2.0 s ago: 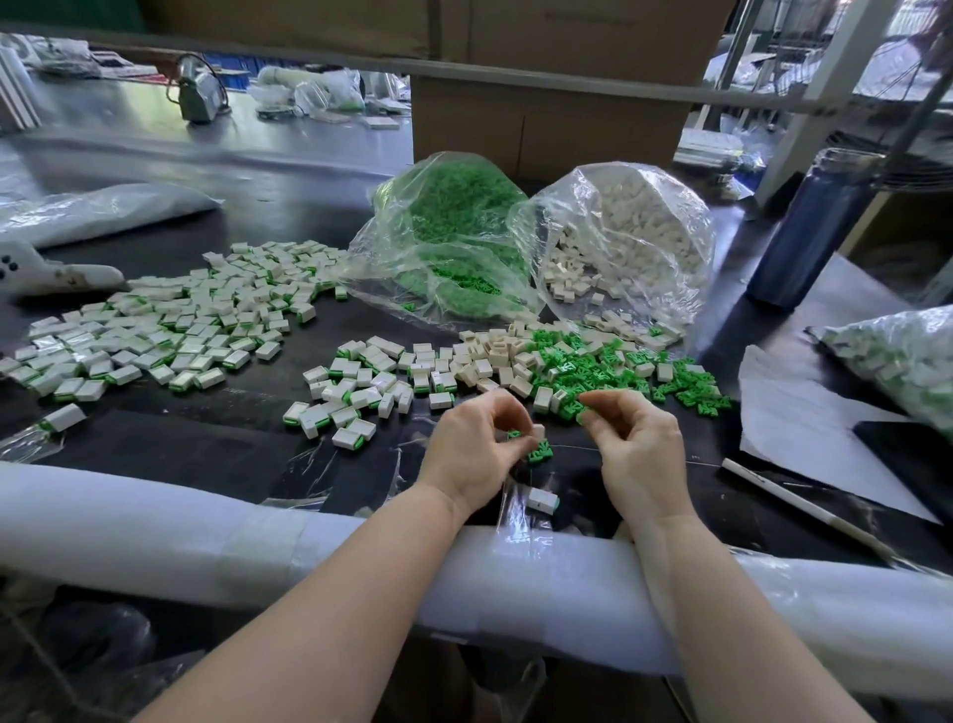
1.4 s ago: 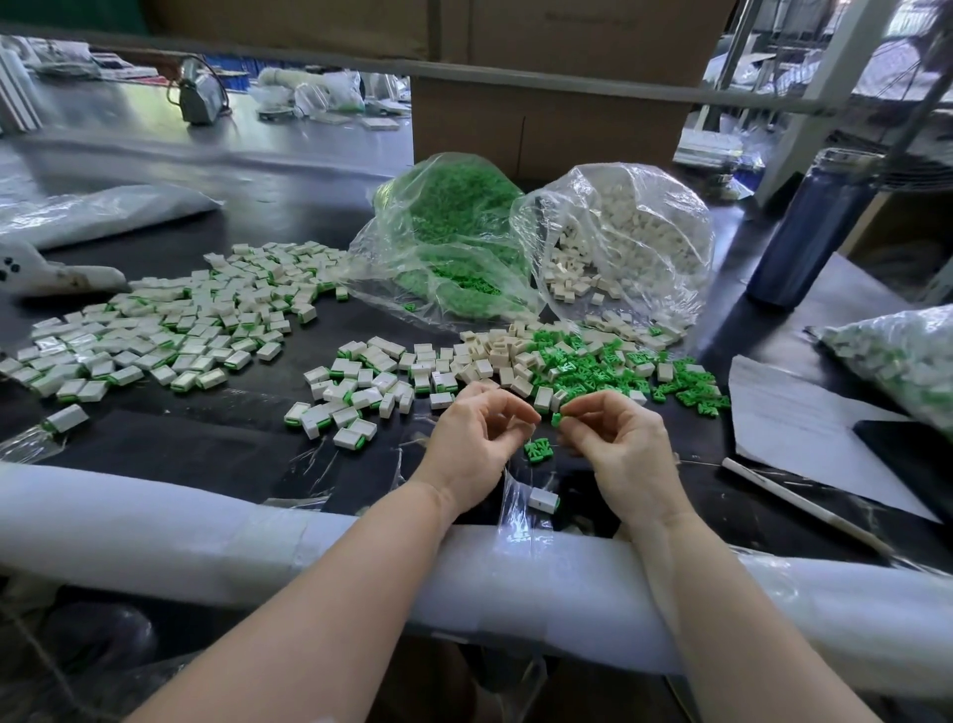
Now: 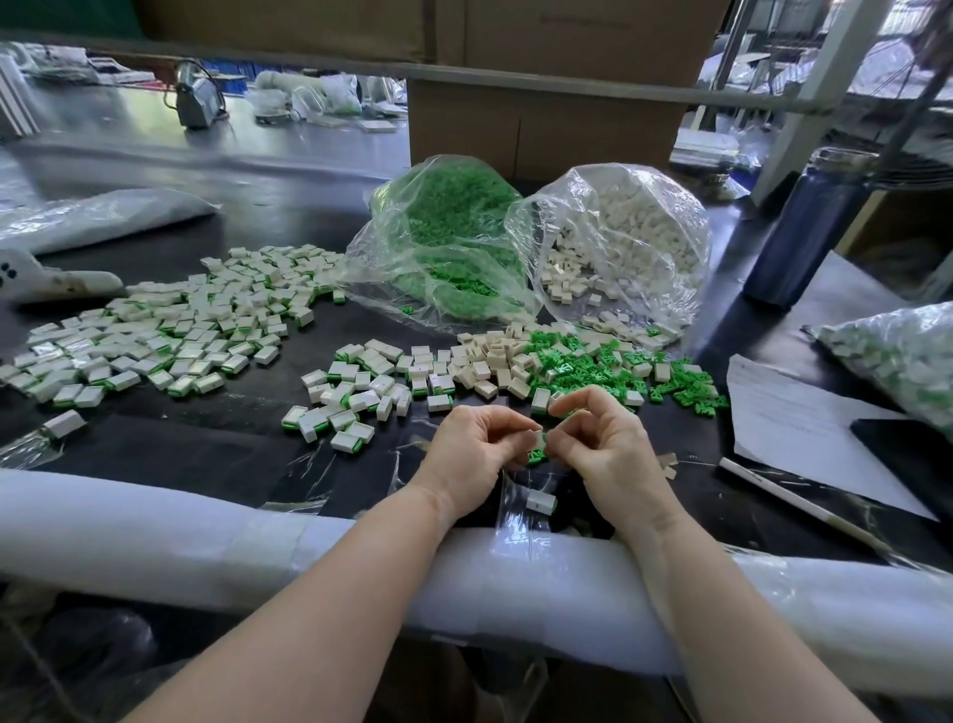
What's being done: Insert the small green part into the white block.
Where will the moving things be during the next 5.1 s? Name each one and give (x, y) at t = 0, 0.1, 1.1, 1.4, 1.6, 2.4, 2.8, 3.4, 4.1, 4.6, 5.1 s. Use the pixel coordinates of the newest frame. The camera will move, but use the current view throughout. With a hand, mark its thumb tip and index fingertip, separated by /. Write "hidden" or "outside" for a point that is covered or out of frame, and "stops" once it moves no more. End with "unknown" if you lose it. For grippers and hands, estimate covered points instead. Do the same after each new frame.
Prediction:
small white block: (538, 438) (539, 440) (541, 435) (536, 430) (535, 428) (536, 434) (541, 432) (540, 430) (539, 429) (521, 417) (486, 410)
small green plastic part: (545, 438) (543, 442) (548, 431) (549, 428) (545, 428) (539, 433) (544, 432) (544, 429) (544, 427) (524, 411) hidden
left hand: (535, 435)/(544, 431) (536, 438)/(545, 435) (539, 435)/(549, 427) (543, 432)/(545, 421) (539, 427)/(541, 427) (538, 436)/(549, 433) (548, 432)/(556, 424) (547, 449)/(563, 439) (547, 430)/(553, 425) (525, 414)/(530, 408) (481, 414)/(468, 392)
right hand: (542, 435)/(546, 419) (543, 439)/(551, 423) (539, 436)/(551, 425) (550, 420)/(549, 421) (547, 426)/(548, 433) (529, 436)/(542, 443) (539, 411)/(517, 426) (537, 424)/(528, 444) (540, 409)/(529, 410) (570, 407)/(569, 408) (595, 419)/(582, 383)

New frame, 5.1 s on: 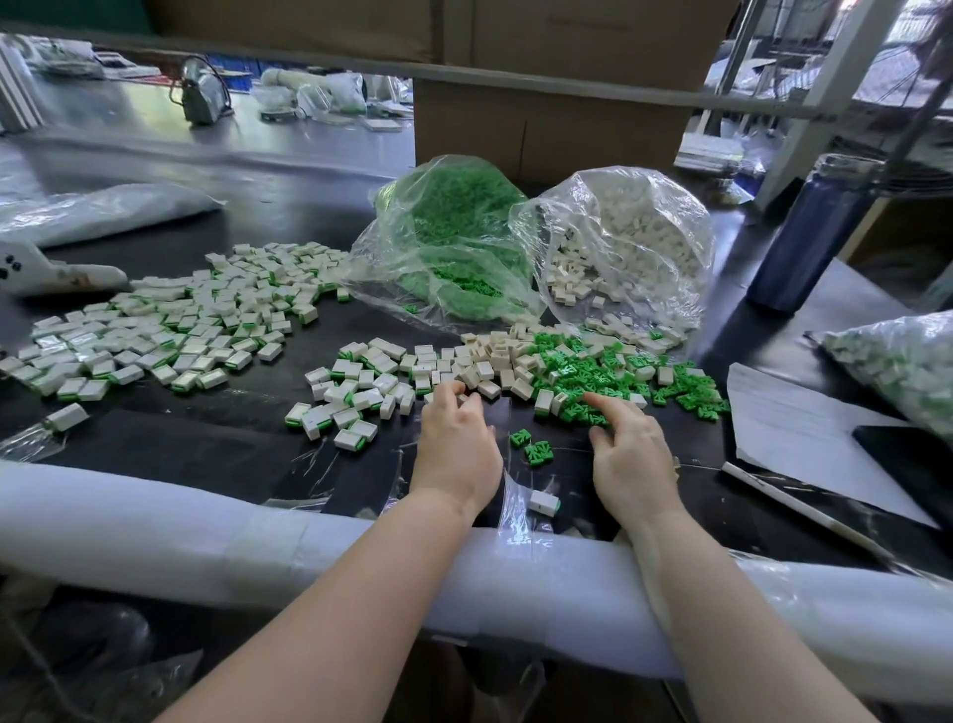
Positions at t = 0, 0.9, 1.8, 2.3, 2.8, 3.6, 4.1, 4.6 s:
small white block: (490, 410) (434, 398) stops
small white block: (488, 389) (489, 391) (515, 421) (521, 414) (532, 422) (537, 429) stops
small green plastic part: (538, 452) (538, 452) (538, 452) (540, 448) (553, 424) (550, 431) stops
left hand: (484, 415)/(471, 392) (511, 423)/(505, 403) (521, 418)/(520, 408) (522, 412)/(524, 410) (532, 420)/(540, 407) (533, 426)/(538, 424) (536, 428)/(544, 424) (530, 421)/(546, 419)
right hand: (598, 421)/(585, 385) (572, 419)/(569, 415) (541, 432)/(544, 427) (528, 440)/(541, 430) (554, 421)/(550, 418) (547, 428)/(550, 425) (548, 433)/(548, 427) (544, 425)/(544, 424)

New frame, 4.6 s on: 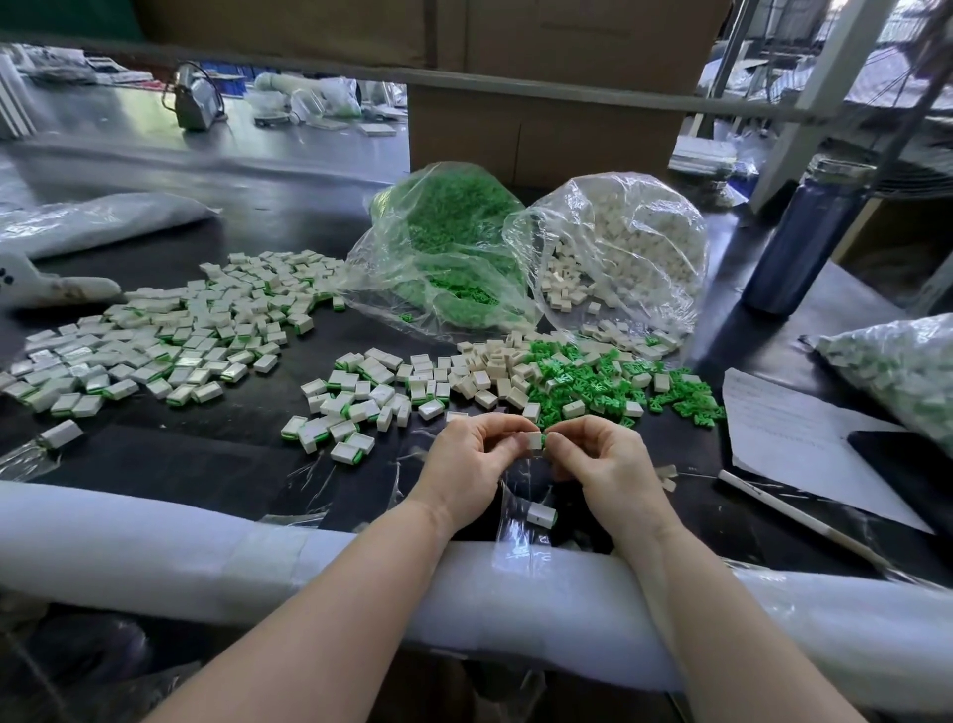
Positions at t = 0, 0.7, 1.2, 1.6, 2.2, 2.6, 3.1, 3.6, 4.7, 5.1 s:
small white block: (535, 441) (531, 456) (531, 461) (538, 446) (537, 425) (539, 432) (542, 445) (542, 448) (546, 443) (542, 441)
left hand: (527, 432)/(543, 431) (527, 442)/(540, 438) (527, 445)/(541, 441) (531, 437)/(547, 423) (540, 417)/(540, 412) (542, 428)/(542, 416) (544, 440)/(546, 435) stops
right hand: (541, 435)/(541, 435) (537, 450)/(543, 467) (534, 455)/(540, 471) (544, 440)/(547, 439) (543, 414)/(542, 424) (548, 423)/(548, 437) (544, 435)/(549, 451) (542, 440)/(550, 457) (547, 437)/(542, 425) (546, 442)/(542, 427)

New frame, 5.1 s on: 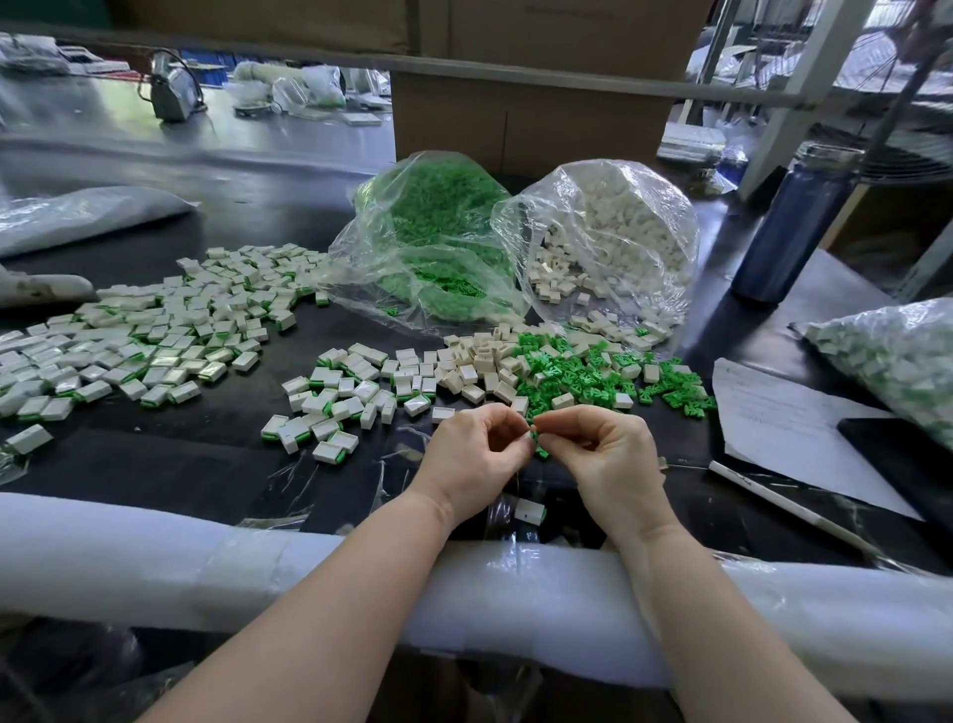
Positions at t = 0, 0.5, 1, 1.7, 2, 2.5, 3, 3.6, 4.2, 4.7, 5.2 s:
small white block: (530, 435) (525, 426) hidden hidden hidden (529, 434) (437, 393) (432, 396) stops
small white block: hidden hidden hidden hidden hidden hidden hidden hidden (495, 411) (513, 419) (525, 431)
left hand: (533, 437)/(532, 435) (524, 429)/(534, 423) (540, 440)/(547, 429) (539, 454)/(547, 445) (539, 448)/(548, 439) (539, 433)/(536, 431) (460, 404)/(450, 366) (489, 411)/(487, 397) (497, 410)/(498, 397) (520, 419)/(514, 421) (531, 434)/(529, 429)
right hand: (534, 437)/(529, 422) (542, 416)/(530, 410) (526, 422)/(514, 439) (527, 430)/(513, 443) (525, 423)/(513, 440) (536, 420)/(538, 424) (591, 418)/(589, 407) (587, 408)/(575, 400) (513, 424)/(507, 408) (540, 419)/(536, 409) (536, 423)/(539, 418)

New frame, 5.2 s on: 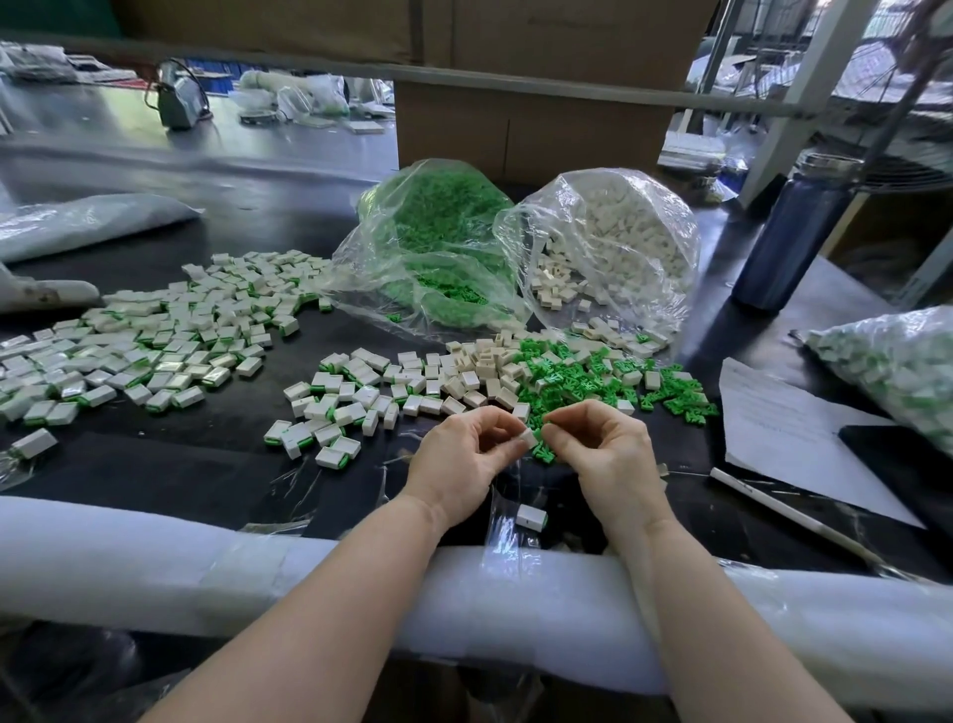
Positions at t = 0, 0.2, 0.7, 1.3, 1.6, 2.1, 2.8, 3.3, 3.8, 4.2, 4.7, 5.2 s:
small white block: (527, 437) (531, 441) (532, 445) (526, 458) (533, 452) (529, 442) (532, 439) (523, 434) hidden hidden hidden hidden
left hand: (533, 440)/(530, 435) (535, 443)/(531, 437) (537, 450)/(535, 445) (525, 452)/(533, 443) (533, 449)/(539, 435) (528, 434)/(535, 437) (534, 441)/(538, 431) (524, 437)/(531, 436) (537, 454)/(551, 441) (535, 462)/(552, 452) stops
right hand: (538, 429)/(541, 425) (538, 431)/(543, 430) (536, 437)/(539, 439) (530, 456)/(534, 446) (533, 446)/(537, 441) (535, 434)/(537, 438) (532, 438)/(535, 443) (539, 426)/(531, 427) (520, 435)/(505, 443) (521, 443)/(507, 445) stops

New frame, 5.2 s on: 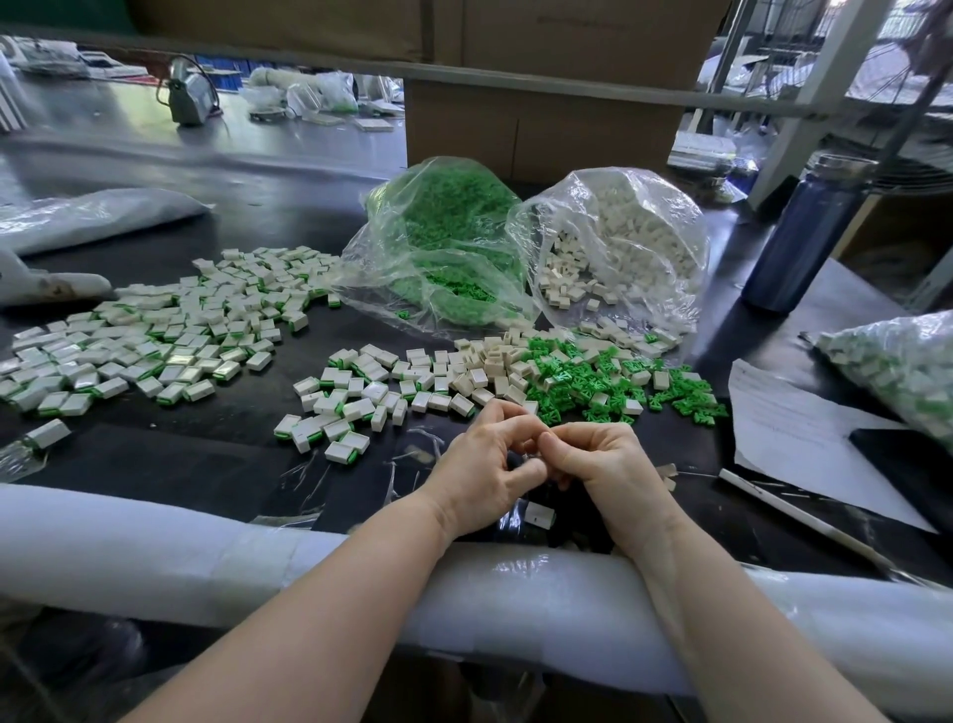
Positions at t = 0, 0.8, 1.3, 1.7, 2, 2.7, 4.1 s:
left hand: (546, 464)/(561, 453) (549, 464)/(566, 454) (548, 460)/(560, 456) (550, 459)/(562, 454) (546, 440)/(549, 434) (544, 443)/(541, 424) (550, 450)/(541, 436)
right hand: (532, 438)/(519, 447) (530, 439)/(520, 449) (530, 434)/(518, 446) (530, 433)/(521, 450) (543, 421)/(537, 421) (540, 433)/(537, 437) (541, 435)/(536, 439)

